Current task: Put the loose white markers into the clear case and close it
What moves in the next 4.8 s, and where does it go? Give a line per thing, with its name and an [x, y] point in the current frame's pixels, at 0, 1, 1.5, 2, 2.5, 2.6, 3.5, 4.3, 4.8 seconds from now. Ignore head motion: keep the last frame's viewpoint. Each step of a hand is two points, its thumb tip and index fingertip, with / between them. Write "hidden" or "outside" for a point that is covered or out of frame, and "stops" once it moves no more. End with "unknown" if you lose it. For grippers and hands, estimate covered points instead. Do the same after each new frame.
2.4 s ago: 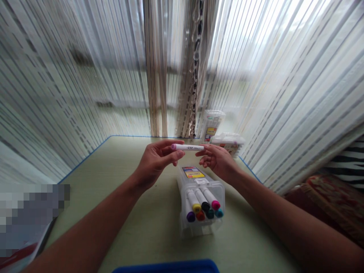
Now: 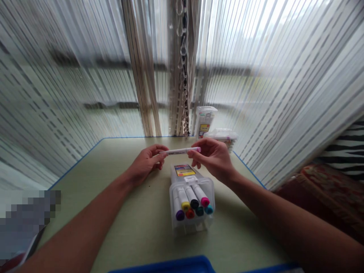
white marker with light purple cap: [183, 151] [178, 147] [178, 148] [181, 151] [176, 151] [177, 151] [179, 151] [178, 149] [175, 150]
right hand: [187, 155]/[191, 150] [196, 147]/[196, 145] [196, 145]/[197, 145] [189, 154]/[192, 149] [193, 149]/[193, 149] stops

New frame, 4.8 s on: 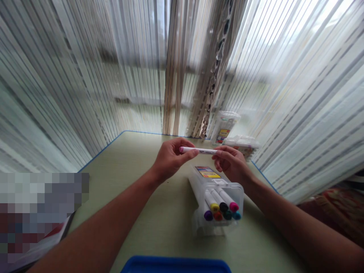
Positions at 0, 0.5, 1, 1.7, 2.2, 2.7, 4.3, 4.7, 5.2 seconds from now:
white marker with light purple cap: [198, 150] [200, 148] [204, 147] [203, 148] [204, 145] [205, 143] [297, 241] [272, 231] [242, 211]
left hand: [201, 152]/[195, 151] [194, 148]/[190, 147] [192, 144]/[189, 147] [188, 138]/[188, 146] [186, 141]/[188, 142] [180, 136]/[184, 138] [186, 144]/[191, 148] stops
right hand: [215, 152]/[216, 152] [219, 149]/[219, 149] [219, 148]/[217, 146] [218, 151]/[216, 146] [220, 147]/[218, 148] [225, 150]/[223, 142] outside/[344, 257] outside/[304, 256] [258, 236]/[258, 225]

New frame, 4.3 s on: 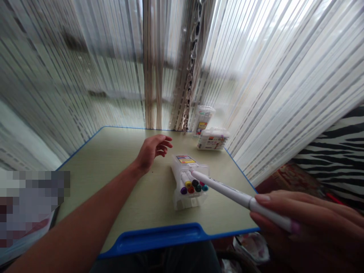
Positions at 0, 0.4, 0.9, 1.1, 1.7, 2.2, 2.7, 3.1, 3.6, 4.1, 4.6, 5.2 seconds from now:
white marker with light purple cap: [236, 196] [221, 192] [206, 184] [204, 183] [199, 178] [197, 175] stops
left hand: [166, 137]/[172, 141] [166, 137]/[172, 141] [167, 137]/[172, 142] [167, 137]/[172, 142] [166, 137]/[172, 142] [167, 138]/[172, 142] [167, 137]/[172, 142] [167, 138]/[172, 142] [167, 138]/[172, 142] [173, 146]/[174, 149] stops
right hand: [256, 219]/[250, 195] [240, 216]/[231, 199] [213, 197]/[212, 189] [206, 194]/[206, 186] [198, 188]/[200, 178] [195, 186]/[197, 175] [208, 189]/[206, 181] [210, 185]/[205, 182] [207, 186]/[202, 184] [212, 154]/[216, 164] [213, 189]/[210, 186] [213, 188]/[209, 183]

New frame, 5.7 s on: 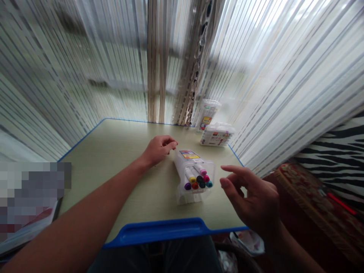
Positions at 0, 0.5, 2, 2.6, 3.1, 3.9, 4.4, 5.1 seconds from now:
white marker with light purple cap: [201, 169] [201, 169] [205, 166] [201, 150] [197, 144] hidden hidden hidden
clear plastic marker case with hinged lid: [194, 171] [194, 171] [197, 172] [195, 158] [193, 151] [193, 150] [194, 150] [193, 146]
left hand: [178, 144]/[177, 147] [180, 147]/[179, 150] [191, 185]/[206, 155] [191, 177]/[196, 154] [191, 170]/[190, 147] [188, 165]/[189, 141] [186, 164]/[188, 141] [190, 164]/[189, 140]
right hand: [222, 180]/[223, 172] [207, 198]/[206, 188] [213, 185]/[216, 198] [223, 172]/[222, 185] [236, 176]/[227, 158] [216, 167]/[223, 140] [200, 164]/[210, 134] [194, 149]/[205, 119]

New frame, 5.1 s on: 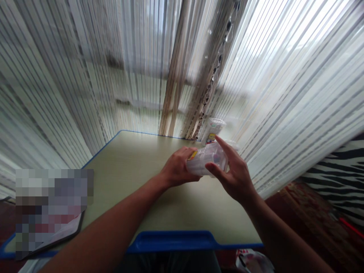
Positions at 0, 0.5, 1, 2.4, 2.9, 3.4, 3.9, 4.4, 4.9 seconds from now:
clear plastic marker case with hinged lid: [205, 161] [203, 158] [204, 155] [197, 163] [198, 164] [198, 164] [199, 165] [202, 165] [203, 177]
left hand: [200, 177]/[199, 154] [200, 176]/[199, 153] [206, 175]/[197, 152] [206, 168]/[195, 157] [205, 170]/[194, 157] [205, 168]/[194, 157] [206, 170]/[196, 157] [209, 170]/[198, 156] [206, 154]/[197, 143]
right hand: [206, 163]/[215, 137] [199, 163]/[210, 130] [203, 161]/[207, 129] [203, 158]/[208, 137] [206, 157]/[209, 143] [209, 156]/[210, 149] [215, 149]/[214, 147] [213, 146]/[211, 136] [208, 152]/[207, 146]

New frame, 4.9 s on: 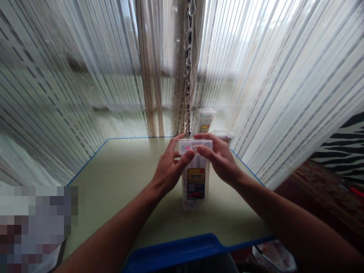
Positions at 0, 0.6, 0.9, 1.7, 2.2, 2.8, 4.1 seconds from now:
left hand: [193, 151]/[185, 139] [193, 154]/[186, 147] [194, 154]/[187, 148] [195, 151]/[189, 147] [195, 150]/[190, 148] [200, 152]/[193, 148] [198, 162]/[191, 146]
right hand: [196, 148]/[195, 140] [194, 156]/[193, 143] [195, 156]/[195, 144] [199, 152]/[195, 144] [201, 152]/[196, 147] [202, 152]/[198, 147] [196, 165]/[197, 148]

